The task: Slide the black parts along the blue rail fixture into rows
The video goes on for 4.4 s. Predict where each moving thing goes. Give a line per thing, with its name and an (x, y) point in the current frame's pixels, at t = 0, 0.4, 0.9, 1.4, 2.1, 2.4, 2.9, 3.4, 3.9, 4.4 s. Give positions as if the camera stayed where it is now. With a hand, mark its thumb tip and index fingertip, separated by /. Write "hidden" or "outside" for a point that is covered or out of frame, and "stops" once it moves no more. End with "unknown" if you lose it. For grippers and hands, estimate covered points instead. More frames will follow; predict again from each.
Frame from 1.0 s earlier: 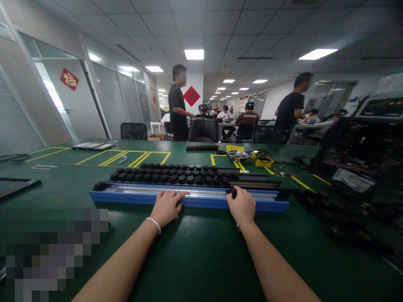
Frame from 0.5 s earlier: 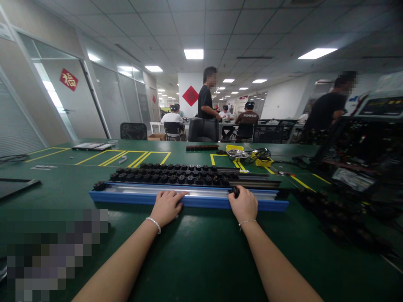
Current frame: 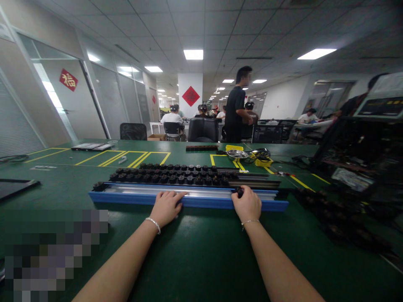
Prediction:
black plastic knob part: (239, 191) (243, 192) (247, 192) (249, 192) (253, 192) (257, 193) (267, 193) (271, 194) (285, 195) hidden
right hand: (238, 193)/(241, 188) (241, 193)/(245, 187) (244, 193)/(249, 188) (247, 193)/(252, 188) (251, 194)/(255, 189) (254, 194)/(259, 190) (264, 195)/(269, 191) (267, 195)/(273, 192) (280, 196)/(284, 194) unknown

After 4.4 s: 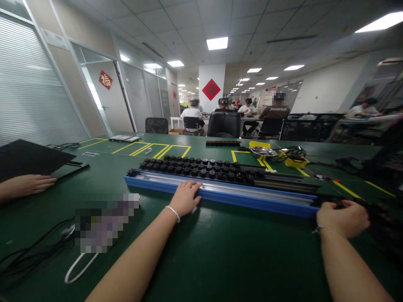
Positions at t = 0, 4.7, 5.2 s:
left hand: (199, 197)/(202, 183) (121, 222)/(119, 205) (122, 222)/(117, 209)

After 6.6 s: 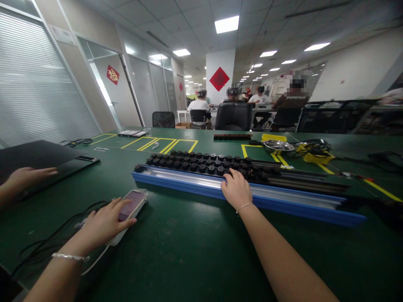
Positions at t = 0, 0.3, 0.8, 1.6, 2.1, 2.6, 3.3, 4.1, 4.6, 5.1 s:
black plastic knob part: (139, 169) (139, 169) (139, 169) (139, 169) (139, 169) (139, 169) (139, 169) (140, 169) (142, 171) (149, 173)
left hand: (134, 217)/(129, 201) (133, 219)/(127, 200) (123, 204)/(127, 200) (117, 206)/(126, 201) (121, 202)/(130, 196) (116, 206)/(128, 199) (115, 210)/(126, 204) (142, 175)/(143, 170) (144, 177)/(148, 170) (149, 180)/(157, 173)
right hand: (225, 181)/(224, 176) (225, 181)/(224, 176) (225, 181)/(224, 177) (228, 181)/(227, 173) (228, 181)/(227, 174) (227, 181)/(226, 174) (235, 182)/(231, 170) (207, 194)/(205, 186) (166, 211)/(160, 198) (143, 220)/(133, 206)

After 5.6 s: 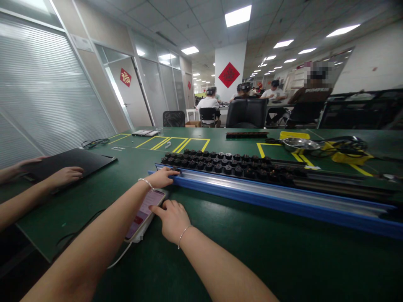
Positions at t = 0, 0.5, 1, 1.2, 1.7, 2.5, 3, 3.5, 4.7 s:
black plastic knob part: (173, 173) (180, 173) (188, 173) (191, 173) (199, 175) (206, 175) (213, 177) stops
left hand: (170, 181)/(178, 174) (175, 182)/(184, 175) (183, 186)/(193, 177) (185, 187)/(195, 178) (167, 187)/(173, 180) (142, 206)/(143, 209) (142, 206)/(148, 203) (140, 207)/(143, 207) (150, 215)/(144, 199)
right hand: (162, 220)/(150, 208) (189, 194)/(187, 180) (195, 188)/(195, 173) (196, 187)/(196, 172) (197, 189)/(192, 175) (203, 187)/(200, 175) (210, 188)/(206, 176) stops

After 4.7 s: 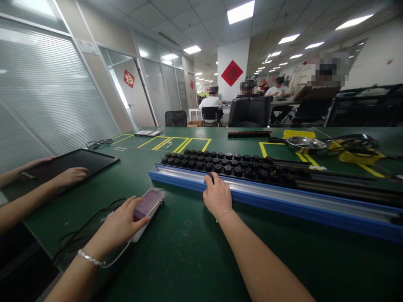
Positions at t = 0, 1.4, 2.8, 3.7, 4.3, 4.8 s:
smartphone with white strap: (144, 211) (143, 217) (140, 219) (143, 219) (146, 218) (146, 218)
left hand: (148, 215)/(143, 199) (152, 233)/(151, 210) (146, 233)/(144, 205) (153, 233)/(140, 210) stops
right hand: (209, 189)/(205, 177) (209, 189)/(205, 177) (209, 189)/(205, 177) (152, 232)/(152, 212) (153, 221)/(153, 215) (150, 231)/(151, 212)

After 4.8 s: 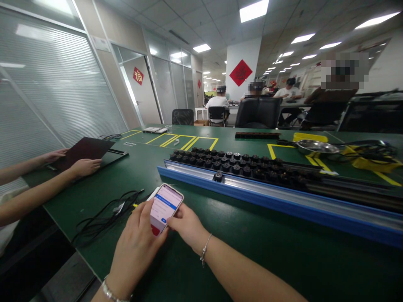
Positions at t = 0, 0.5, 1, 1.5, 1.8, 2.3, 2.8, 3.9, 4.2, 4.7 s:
black plastic knob part: (219, 177) (219, 177) (219, 177) (220, 176) (221, 177) (226, 176) (233, 177) (247, 183) (252, 183) (262, 186)
smartphone with white strap: (162, 209) (162, 208) (160, 209) (155, 203) (153, 205) (150, 211) stops
left hand: (164, 224)/(156, 200) (164, 224)/(154, 199) (163, 224)/(152, 198) (156, 213)/(146, 193) (157, 212)/(147, 192) (199, 210)/(199, 188) (229, 188)/(230, 177) (232, 193)/(231, 180) stops
right hand: (163, 222)/(163, 204) (176, 209)/(178, 203) (221, 184)/(219, 172) (219, 187)/(214, 175) (218, 184)/(217, 176) (223, 180)/(221, 176) (231, 181)/(232, 174) (244, 184)/(247, 178) (249, 185)/(252, 179) (258, 187)/(260, 181)

